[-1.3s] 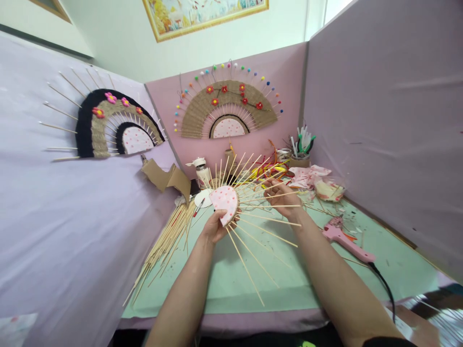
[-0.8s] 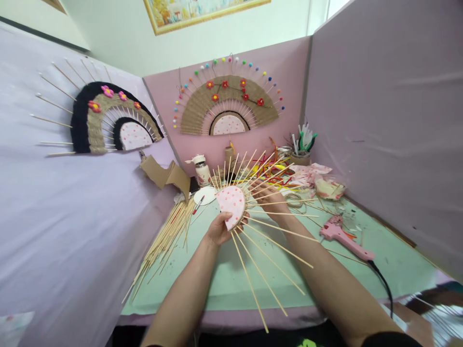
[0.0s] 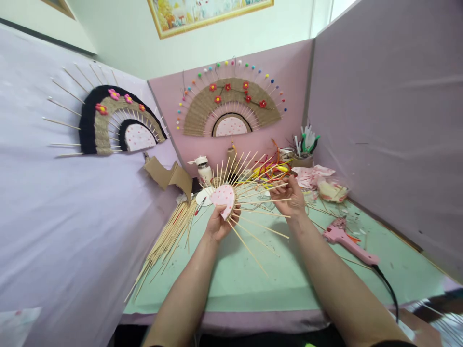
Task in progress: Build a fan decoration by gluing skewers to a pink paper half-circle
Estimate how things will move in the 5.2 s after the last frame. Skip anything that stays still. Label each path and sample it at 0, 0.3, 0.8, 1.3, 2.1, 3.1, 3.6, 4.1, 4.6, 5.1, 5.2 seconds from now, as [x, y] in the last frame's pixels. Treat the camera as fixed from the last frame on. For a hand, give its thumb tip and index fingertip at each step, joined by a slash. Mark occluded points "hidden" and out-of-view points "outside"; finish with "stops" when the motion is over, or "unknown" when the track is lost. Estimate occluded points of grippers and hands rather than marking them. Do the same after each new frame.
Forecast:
left hand: [227, 206]/[234, 201] [230, 208]/[236, 203] [229, 207]/[235, 202] [226, 205]/[230, 200] [227, 208]/[233, 203] [233, 207]/[240, 206] [233, 209]/[242, 205] [231, 209]/[239, 203] [222, 201]/[226, 194] stops
right hand: [290, 172]/[288, 181] [297, 171]/[294, 179] [298, 170]/[296, 180] [296, 171]/[296, 184] [270, 181]/[273, 178] [268, 184]/[271, 179] [272, 183]/[276, 178] [276, 180]/[278, 178] [279, 179]/[282, 177] stops

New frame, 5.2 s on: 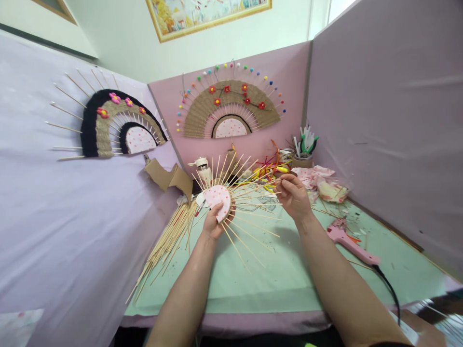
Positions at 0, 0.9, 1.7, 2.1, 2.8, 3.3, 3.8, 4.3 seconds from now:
pink half-circle fan with wooden skewers: [221, 200] [241, 212] [232, 205] [228, 203] [229, 203] [231, 204] [230, 205] [234, 207]
jute twine strand: [263, 191] [259, 196] [248, 204] [243, 202] [244, 202] [245, 203] [244, 205] [251, 200]
left hand: [224, 204]/[228, 197] [238, 223]/[254, 217] [233, 207]/[242, 200] [228, 205]/[236, 198] [230, 207]/[238, 200] [232, 209]/[239, 201] [228, 212]/[239, 203] [232, 215]/[244, 203]
right hand: [282, 181]/[284, 178] [258, 193]/[263, 191] [246, 203]/[250, 209] [247, 207]/[240, 203] [249, 204]/[242, 203] [248, 206]/[242, 205] [242, 208]/[241, 209] [248, 200]/[251, 205]

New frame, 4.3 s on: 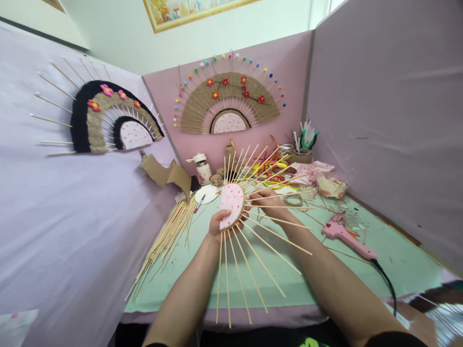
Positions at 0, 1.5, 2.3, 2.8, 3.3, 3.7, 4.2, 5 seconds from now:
pink half-circle fan with wooden skewers: [233, 203] [221, 198] [224, 199] [236, 207] [235, 207] [234, 207] [227, 205] [217, 201]
jute twine strand: [250, 197] [262, 188] [265, 187] [254, 192] [255, 192] [256, 192] [259, 189] [262, 188]
left hand: [231, 212]/[243, 200] [223, 207]/[233, 196] [225, 208]/[234, 198] [232, 217]/[248, 205] [224, 206]/[245, 204] [222, 203]/[246, 204] unknown
right hand: [248, 196]/[251, 201] [292, 178]/[289, 185] [289, 172]/[292, 179] [262, 183]/[264, 181] [261, 184]/[265, 181] [261, 185]/[264, 183] [267, 180]/[270, 181] [285, 178]/[289, 184]

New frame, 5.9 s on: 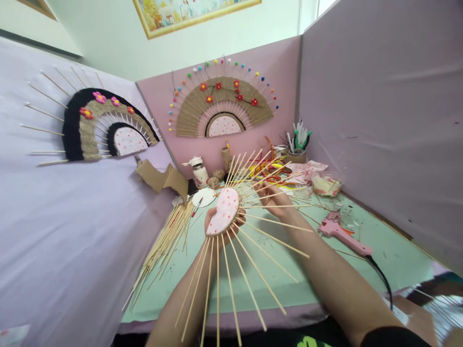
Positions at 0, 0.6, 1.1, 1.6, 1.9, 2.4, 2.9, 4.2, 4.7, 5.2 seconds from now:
pink half-circle fan with wooden skewers: [225, 210] [223, 209] [224, 208] [227, 208] [228, 210] [225, 207] [232, 207] [222, 196] [210, 192] [196, 197]
jute twine strand: [252, 192] [252, 194] [245, 199] [243, 199] [243, 199] [242, 196] [248, 196] [245, 205] [245, 198] [251, 194]
left hand: [219, 206]/[236, 201] [223, 208]/[236, 201] [224, 207]/[236, 199] [227, 207]/[238, 200] [225, 209]/[238, 198] [225, 207]/[236, 199] [230, 205]/[242, 203] [220, 200]/[216, 194] [206, 196]/[203, 191] [191, 194]/[188, 192]
right hand: [260, 181]/[264, 182] [256, 188]/[260, 187] [245, 204]/[238, 198] [246, 206]/[241, 199] [245, 208]/[241, 201] [246, 204]/[245, 195] [250, 192]/[249, 192] [239, 201]/[243, 197] [246, 196]/[247, 198] [268, 186]/[270, 188]

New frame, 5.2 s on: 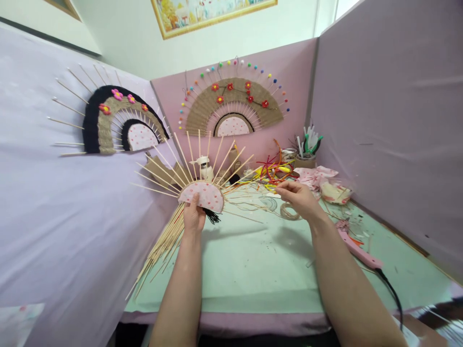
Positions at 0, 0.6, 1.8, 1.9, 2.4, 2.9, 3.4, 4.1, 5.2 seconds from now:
pink half-circle fan with wooden skewers: [203, 195] [209, 200] [208, 198] [205, 198] [202, 194] [208, 194] [209, 193] [220, 198] [218, 199]
jute twine strand: [257, 196] [264, 195] [260, 193] [258, 192] [254, 193] [232, 219] [233, 211] [244, 207] [245, 208]
left hand: [198, 192]/[194, 189] [204, 193]/[201, 191] [201, 193]/[199, 190] [199, 192]/[197, 191] [198, 193]/[195, 191] [198, 193]/[200, 190] [202, 194]/[204, 189] [219, 200]/[218, 193] [225, 201]/[221, 194]
right hand: [276, 189]/[277, 191] [289, 178]/[291, 183] [277, 181]/[279, 184] [278, 180]/[280, 183] [269, 187]/[270, 190] [235, 232]/[235, 237] [240, 215]/[238, 206] [240, 215]/[242, 192] [243, 206]/[242, 207]

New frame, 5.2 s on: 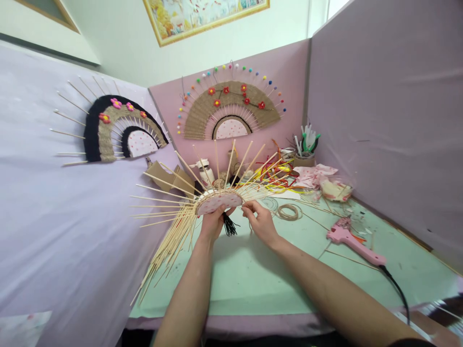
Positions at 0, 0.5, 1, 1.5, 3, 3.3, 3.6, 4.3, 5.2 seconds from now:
pink half-circle fan with wooden skewers: [218, 201] [207, 197] [206, 197] [215, 201] [209, 197] [217, 200] [221, 202] [222, 202] [214, 199]
jute twine strand: [246, 209] [244, 203] [258, 196] [270, 189] [241, 209] [243, 210] [244, 213] [246, 213] [239, 211]
left hand: [225, 203]/[221, 196] [212, 199]/[207, 193] [212, 199]/[206, 193] [223, 204]/[219, 198] [213, 199]/[210, 194] [223, 202]/[218, 195] [229, 204]/[225, 195] [231, 205]/[227, 196] [215, 200]/[216, 197]
right hand: [243, 207]/[243, 208] [247, 200]/[248, 206] [283, 178]/[285, 177] [287, 175]/[289, 172] [245, 213]/[246, 205] [245, 213]/[243, 196] [245, 212]/[242, 194] [246, 210]/[243, 196] [237, 215]/[232, 218]

